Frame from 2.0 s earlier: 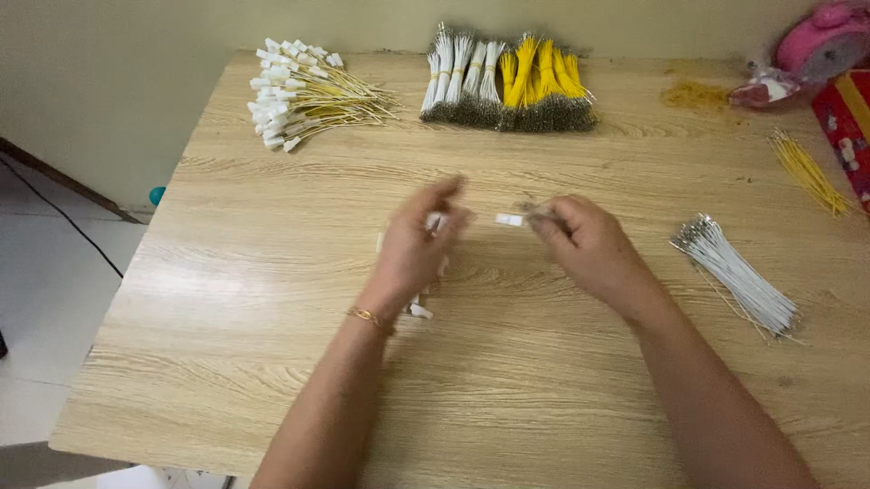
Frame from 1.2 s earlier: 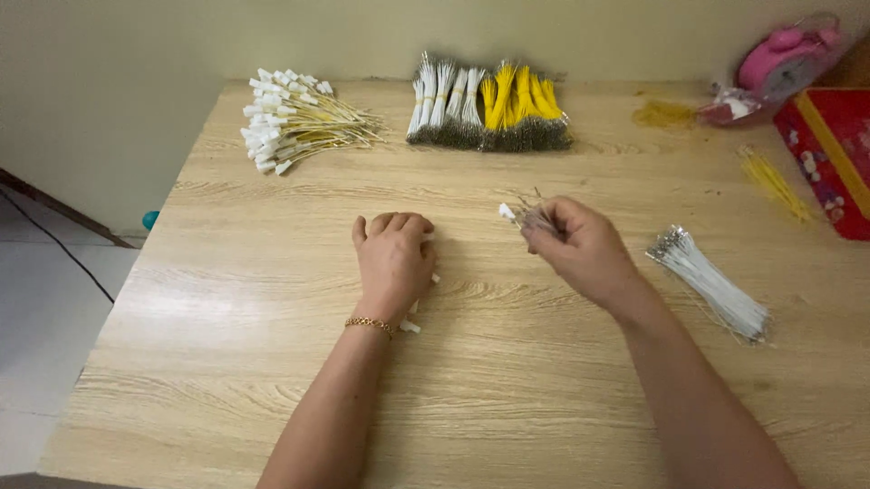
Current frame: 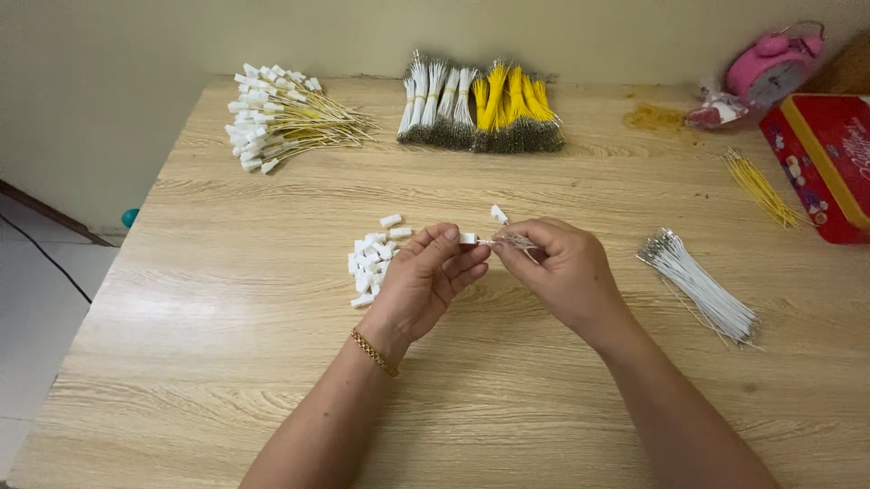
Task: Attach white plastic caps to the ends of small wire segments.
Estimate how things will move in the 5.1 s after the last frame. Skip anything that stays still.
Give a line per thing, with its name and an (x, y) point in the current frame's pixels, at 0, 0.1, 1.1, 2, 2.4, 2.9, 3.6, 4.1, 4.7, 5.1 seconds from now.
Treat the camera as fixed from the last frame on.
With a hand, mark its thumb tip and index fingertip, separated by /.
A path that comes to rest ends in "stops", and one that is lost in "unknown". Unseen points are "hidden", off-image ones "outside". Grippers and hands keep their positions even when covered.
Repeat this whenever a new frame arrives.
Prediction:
small bunch of white wires: (518, 242) (518, 243) (500, 246) (534, 185) (533, 200) (522, 220) (514, 234) (504, 234) (512, 218) (529, 187)
white plastic cap: (468, 238) (471, 240) (481, 246) (513, 196) stops
white plastic cap: hidden hidden hidden hidden hidden (473, 226) (475, 235) (477, 237) (492, 218) (487, 212)
left hand: (448, 229)/(450, 228) (452, 230)/(454, 231) (464, 238)/(459, 241) (389, 220)/(394, 211) (389, 187)/(396, 181) (467, 236)/(472, 215) (458, 231)/(467, 221) (459, 232)/(465, 226) (411, 227)/(404, 213) (407, 230)/(398, 223)
right hand: (502, 251)/(497, 240) (499, 251)/(497, 241) (499, 260)/(499, 251) (542, 189)/(530, 197) (533, 213)/(526, 206) (510, 234)/(502, 232) (506, 249)/(501, 249) (497, 254)/(496, 249) (519, 235)/(515, 237) (530, 197)/(529, 178)

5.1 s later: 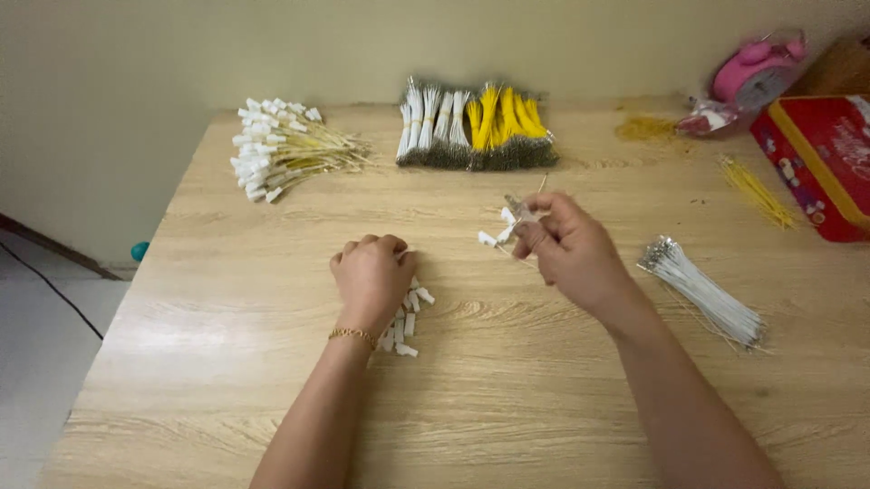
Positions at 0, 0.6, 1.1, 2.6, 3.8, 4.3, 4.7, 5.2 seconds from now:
small bunch of white wires: (525, 213) (498, 251) (516, 245) (508, 244) (528, 228) (527, 216) (509, 232) (498, 233)
white plastic cap: hidden (478, 263) (466, 257) (494, 245) hidden (495, 234) stops
white plastic cap: hidden hidden hidden hidden hidden hidden (468, 234) (487, 244)
left hand: (412, 258)/(402, 251) (470, 261)/(474, 257) (451, 251)/(462, 246) (420, 255)/(417, 241) (517, 262)/(519, 265) (462, 219)/(467, 207) (471, 244)/(467, 211) (476, 246)/(480, 237)
right hand: (527, 223)/(525, 204) (490, 259)/(490, 263) (498, 262)/(495, 260) (516, 257)/(513, 255) (537, 240)/(545, 244) (516, 224)/(514, 227) (503, 242)/(501, 236) (504, 237)/(501, 247)

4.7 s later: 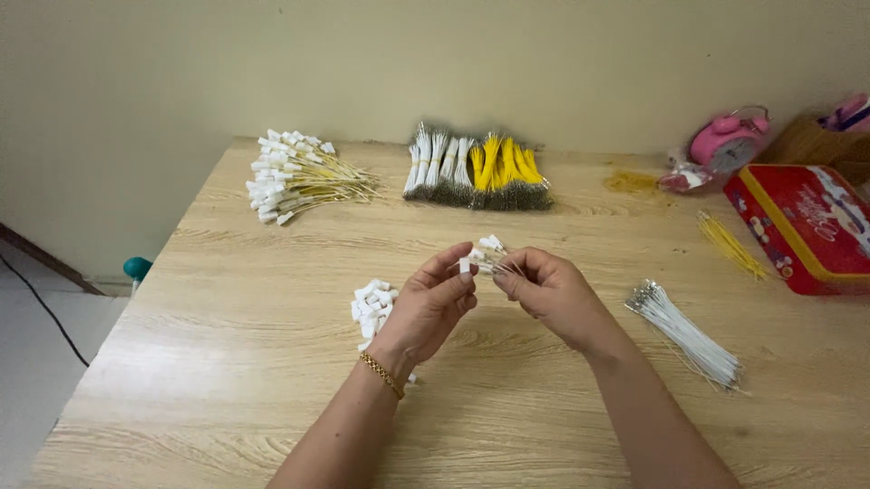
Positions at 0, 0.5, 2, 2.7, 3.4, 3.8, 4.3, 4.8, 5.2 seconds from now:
small bunch of white wires: (506, 266) (496, 267) (522, 267) (517, 270) (509, 270) (509, 272) (595, 223) (529, 272) (513, 271)
white plastic cap: (465, 266) (483, 276) (476, 273) (477, 273) (478, 275) (484, 272) (484, 281) stops
left hand: (470, 276)/(467, 245) (474, 278)/(478, 269) (462, 275)/(472, 265) (456, 270)/(471, 260) (460, 273)/(471, 264) (462, 269)/(472, 265) (456, 266)/(459, 242) (424, 309)/(420, 304) (462, 289)/(462, 269)
right hand: (500, 276)/(498, 270) (501, 271)/(498, 280) (508, 284)/(505, 282) (502, 285)/(506, 284) (501, 285)/(497, 285) (507, 282)/(500, 285) (587, 234)/(581, 236) (510, 282)/(507, 279) (493, 289)/(491, 283)

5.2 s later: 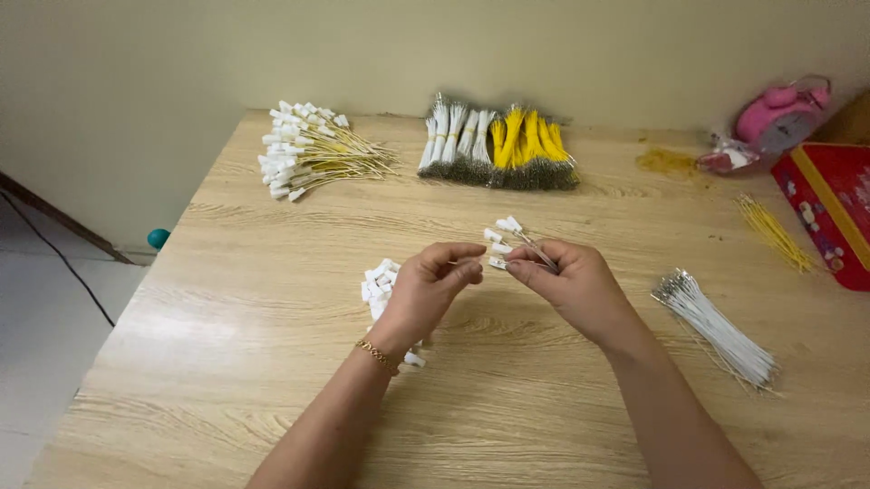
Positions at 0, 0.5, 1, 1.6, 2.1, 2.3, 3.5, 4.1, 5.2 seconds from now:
small bunch of white wires: (536, 253) (528, 260) (522, 266) (514, 271) (507, 271) (507, 269) (523, 264) (513, 267) (520, 269)
white plastic cap: hidden (484, 265) (487, 267) (491, 270) hidden hidden (505, 255) stops
left hand: (480, 269)/(481, 248) (472, 269)/(482, 252) (472, 271)/(477, 254) (475, 272)/(479, 257) (474, 272)/(477, 259) (479, 274)/(482, 263) (431, 282)/(431, 259) (458, 274)/(472, 251) (467, 275)/(473, 263)

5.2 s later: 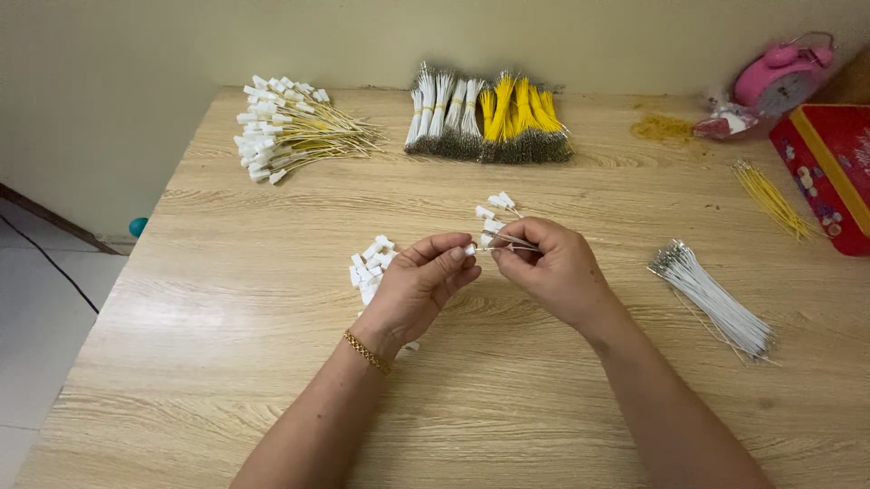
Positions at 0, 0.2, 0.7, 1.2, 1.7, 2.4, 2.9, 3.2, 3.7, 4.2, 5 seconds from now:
small bunch of white wires: (511, 243) (507, 246) (504, 250) (504, 253) (578, 187) (525, 238) (520, 246) (516, 253) (510, 252) (505, 245) (495, 245)
white plastic cap: (470, 249) (473, 251) (472, 251) (481, 253) (494, 253) stops
left hand: (458, 253)/(463, 240) (461, 255)/(466, 241) (459, 254)/(460, 245) (467, 253)/(468, 246) (482, 243)/(488, 223) (410, 258)/(407, 248) (459, 253)/(473, 233) (459, 256)/(470, 242) (461, 249)/(474, 243) (460, 240)/(470, 236) (459, 233)/(467, 231)
right hand: (495, 259)/(494, 248) (494, 264)/(494, 252) (492, 262)/(489, 261) (496, 268)/(493, 265) (568, 196)/(565, 177) (503, 245)/(496, 240) (512, 258)/(510, 255) (510, 263)/(508, 260) (503, 262)/(494, 260) (497, 261)/(499, 259) (492, 256)/(490, 256)

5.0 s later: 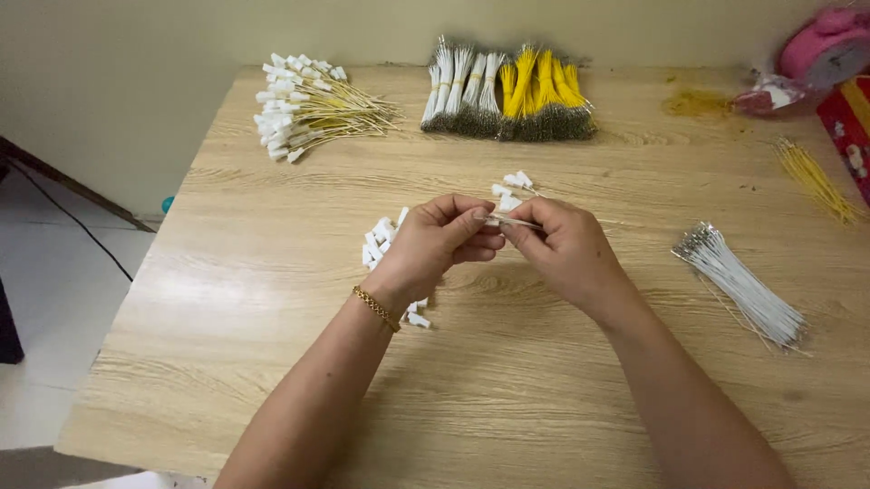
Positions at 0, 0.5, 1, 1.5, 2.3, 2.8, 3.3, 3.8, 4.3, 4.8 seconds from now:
small bunch of white wires: (514, 221) (532, 217) (545, 201) (558, 207) (552, 216) (540, 215) (530, 215) (534, 212) (535, 208) (549, 213)
white plastic cap: hidden hidden (468, 208) (506, 210) (508, 217) (507, 216) (500, 218) (510, 221) hidden hidden
left hand: (477, 209)/(486, 207) (437, 280)/(441, 273) (460, 201)/(471, 198) (497, 218)/(508, 198) (487, 209)/(503, 209) (487, 209)/(500, 208) (461, 215)/(447, 187) (419, 214)/(412, 206) (493, 199)/(498, 181) (491, 197)/(492, 187)
right hand: (511, 232)/(508, 233) (538, 224)/(529, 227) (538, 211)/(531, 201) (545, 220)/(538, 219) (537, 225)/(537, 225) (527, 227)/(528, 230) (529, 232)/(526, 232) (538, 227)/(519, 203) (536, 216)/(525, 206) (539, 220)/(538, 218)

